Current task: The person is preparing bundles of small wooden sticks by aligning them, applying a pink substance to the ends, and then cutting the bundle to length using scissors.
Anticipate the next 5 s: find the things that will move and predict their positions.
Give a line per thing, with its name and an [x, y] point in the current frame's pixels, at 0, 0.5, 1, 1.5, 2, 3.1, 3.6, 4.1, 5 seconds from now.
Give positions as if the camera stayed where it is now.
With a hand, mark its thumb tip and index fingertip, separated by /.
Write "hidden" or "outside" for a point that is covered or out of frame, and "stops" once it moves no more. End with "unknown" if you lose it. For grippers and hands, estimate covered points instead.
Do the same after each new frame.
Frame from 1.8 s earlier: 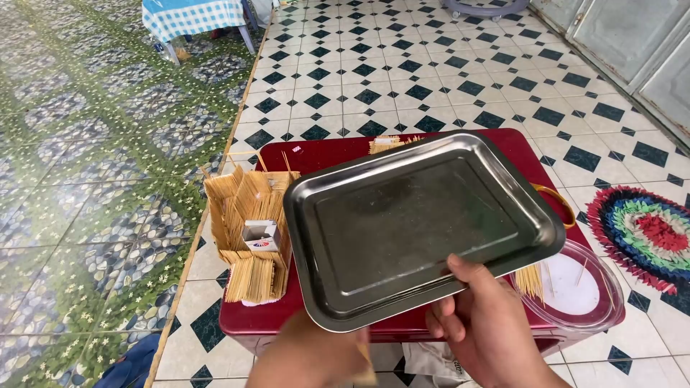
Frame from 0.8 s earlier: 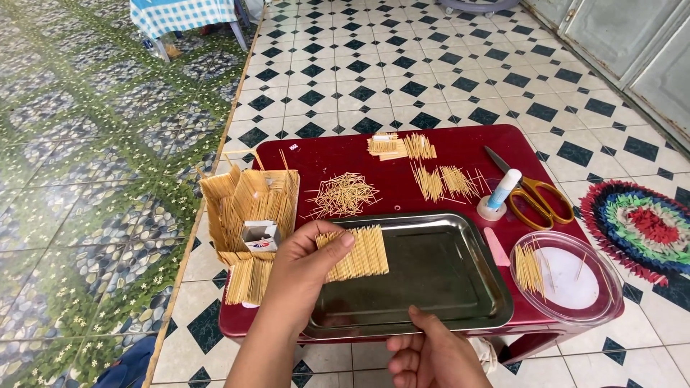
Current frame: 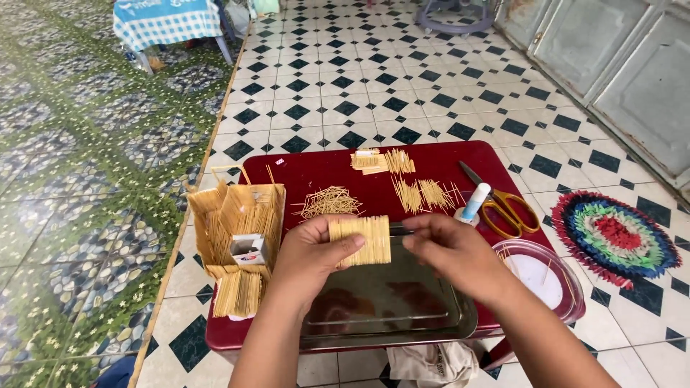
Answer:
flat panel of joined toothpicks: [360, 240] [377, 254] [401, 238] [391, 248] [373, 268] [380, 258] [382, 257] [392, 271] [392, 268]
left hand: [361, 240]/[357, 223] [383, 252]/[378, 242] [425, 330]/[443, 341] [362, 261]/[357, 245] [374, 259]/[372, 262] [372, 262]/[358, 279] [379, 268]/[377, 257] [357, 264]/[376, 244] [388, 276]/[391, 282]
right hand: [411, 243]/[405, 230] [400, 262]/[398, 264] [419, 246]/[425, 253] [411, 254]/[417, 258] [394, 274]/[393, 277] [402, 266]/[399, 266] [404, 265]/[402, 255] [408, 259]/[400, 260] [405, 257]/[408, 267]

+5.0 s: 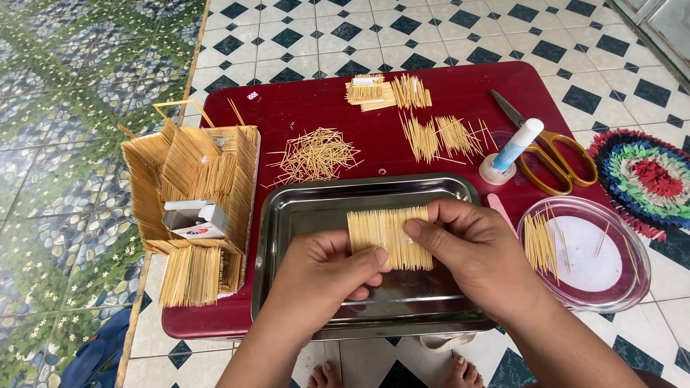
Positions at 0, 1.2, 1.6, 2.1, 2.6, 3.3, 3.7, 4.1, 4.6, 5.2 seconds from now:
flat panel of joined toothpicks: [390, 239] [374, 219] [383, 227] [383, 228] [380, 230] [383, 226] [343, 220] [348, 224] [339, 215] [341, 218]
pink nail file: [499, 211] [499, 211] [499, 211] [499, 211] [499, 211] [499, 211] [498, 207] [498, 204] [480, 183] [437, 193]
left hand: [385, 252]/[389, 258] [373, 239]/[367, 234] [373, 232]/[373, 236] [375, 236]/[376, 236] [378, 237]/[379, 243] [362, 235]/[363, 224] [344, 222]/[337, 220] [351, 224]/[350, 212] [340, 216]/[342, 201] [342, 215]/[346, 204]
right hand: [409, 224]/[412, 238] [415, 243]/[392, 223] [395, 241]/[396, 254] [396, 240]/[399, 256] [392, 246]/[396, 261] [395, 243]/[394, 252] [489, 212]/[485, 217] [490, 207]/[504, 221] [486, 197]/[477, 181] [439, 220]/[437, 181]

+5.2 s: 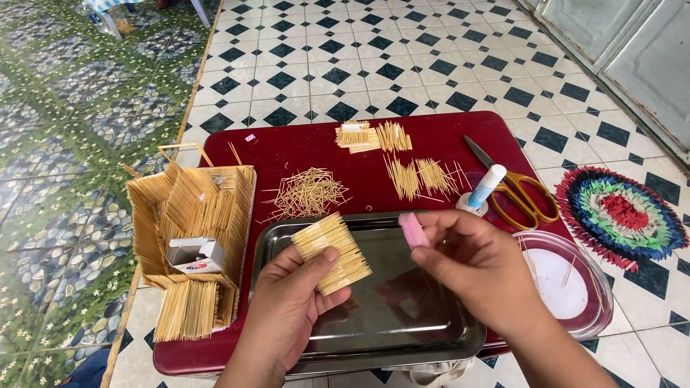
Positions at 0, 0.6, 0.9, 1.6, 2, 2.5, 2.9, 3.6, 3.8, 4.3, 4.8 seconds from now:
flat panel of joined toothpicks: [332, 253] [334, 248] [345, 247] [352, 254] [355, 257] [362, 263] [361, 265] [365, 267] stops
pink nail file: [415, 233] [401, 247] [363, 272] [378, 260] [370, 263] [391, 248] [378, 258] [372, 261] [395, 245] [368, 266] [389, 249]
left hand: [333, 251]/[336, 240] [330, 249]/[336, 236] [348, 259]/[354, 241] [353, 269]/[360, 253] [356, 272]/[365, 254] [359, 276]/[369, 260] [350, 260]/[366, 256] [355, 264]/[367, 260] [356, 265]/[368, 263] [360, 269]/[377, 257] [344, 255]/[366, 256]
right hand: [420, 255]/[418, 220] [399, 269]/[406, 232] [364, 292]/[355, 255] [380, 279]/[379, 240] [373, 284]/[366, 244] [386, 267]/[387, 237] [378, 276]/[377, 248] [374, 277]/[371, 245] [388, 268]/[391, 237] [370, 285]/[361, 248] [384, 272]/[387, 242]

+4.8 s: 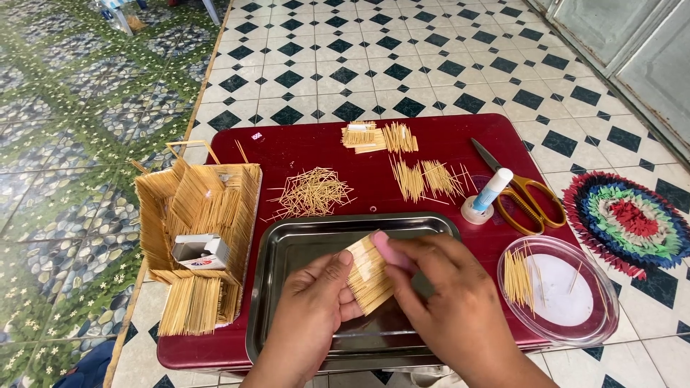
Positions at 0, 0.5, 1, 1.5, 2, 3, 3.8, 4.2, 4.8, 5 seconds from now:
flat panel of joined toothpicks: [370, 273] [375, 280] [377, 278] [371, 275] [372, 273] [354, 260] stops
pink nail file: [394, 251] [377, 261] [403, 242] [374, 261] [403, 240] [367, 269] [366, 275] [367, 280] [403, 245] [418, 235]
left hand: [347, 256]/[370, 257] [358, 263]/[380, 266] [357, 264]/[377, 259] [355, 261]/[376, 262] [347, 258]/[367, 257] [331, 246]/[340, 250] [325, 243]/[336, 247] [328, 242]/[342, 244] [325, 246]/[342, 251] [339, 252]/[345, 250]
right hand: [387, 273]/[391, 244] [379, 279]/[378, 244] [392, 268]/[398, 237] [379, 282]/[383, 246] [391, 266]/[395, 233] [371, 288]/[364, 254] [372, 294]/[364, 259] [374, 295]/[363, 258] [396, 266]/[396, 233] [417, 250]/[422, 224]

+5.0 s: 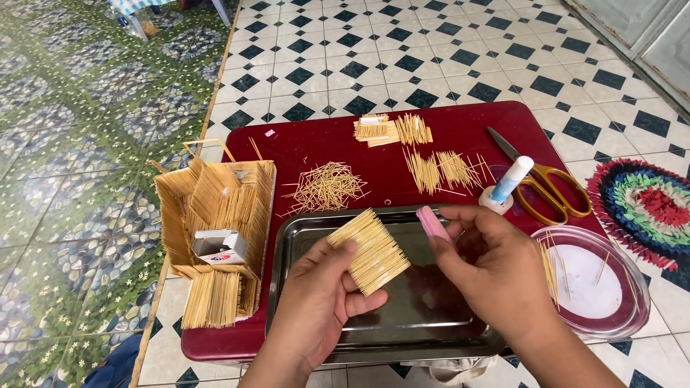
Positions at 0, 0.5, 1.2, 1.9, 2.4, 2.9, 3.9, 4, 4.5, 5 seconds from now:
flat panel of joined toothpicks: [370, 251] [376, 247] [347, 244] [372, 243] [374, 244] [378, 247] [390, 254] [389, 255] [395, 255] [382, 288]
pink nail file: [434, 227] [425, 230] [421, 233] [399, 252] [422, 237] [394, 253] [427, 227] [396, 251] [412, 241] [428, 241]
left hand: [355, 245]/[360, 243] [358, 253]/[364, 242] [336, 243]/[360, 235] [377, 264]/[383, 240] [376, 264]/[384, 238] [383, 268]/[390, 243] [390, 275]/[399, 249] [391, 272]/[399, 254] [379, 256]/[389, 249] [379, 273]/[378, 241]
right hand: [434, 243]/[438, 216] [429, 247]/[427, 222] [424, 249]/[422, 224] [398, 273]/[400, 237] [416, 258]/[423, 231] [395, 274]/[398, 241] [424, 249]/[431, 226] [398, 271]/[397, 237] [412, 260]/[418, 228] [429, 247]/[415, 230]

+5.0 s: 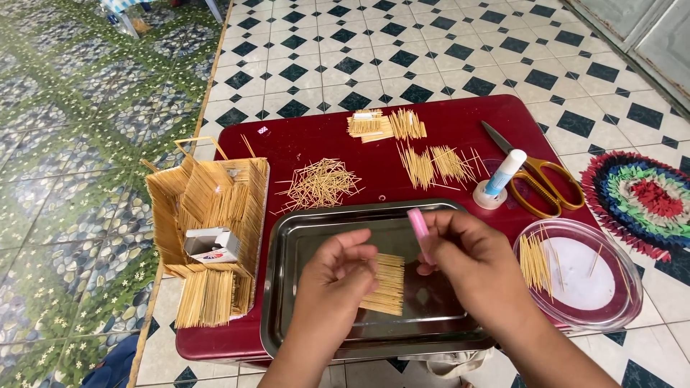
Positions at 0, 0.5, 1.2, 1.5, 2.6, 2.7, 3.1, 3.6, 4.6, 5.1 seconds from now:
flat panel of joined toothpicks: [377, 283] [377, 288] [357, 282] [347, 250] [372, 254] [370, 254] [367, 250] [358, 271] [373, 269] [366, 262]
pink nail file: [423, 236] [424, 243] [431, 238] [433, 234] [388, 251] [402, 236] [428, 220] [415, 229] [413, 232] [382, 258]
left hand: [374, 269]/[373, 237] [394, 308]/[385, 241] [369, 285]/[367, 262] [348, 235]/[346, 224] [355, 241]/[376, 233] [352, 242]/[373, 237] [345, 237]/[363, 235] [340, 234]/[374, 222] [349, 241]/[362, 238] [339, 237]/[345, 236]
right hand: [424, 242]/[410, 226] [430, 248]/[413, 239] [437, 243]/[421, 234] [439, 244]/[423, 229] [389, 267]/[394, 228] [396, 258]/[402, 225] [418, 239]/[423, 208] [413, 247]/[416, 218] [398, 256]/[403, 223] [383, 275]/[383, 235]

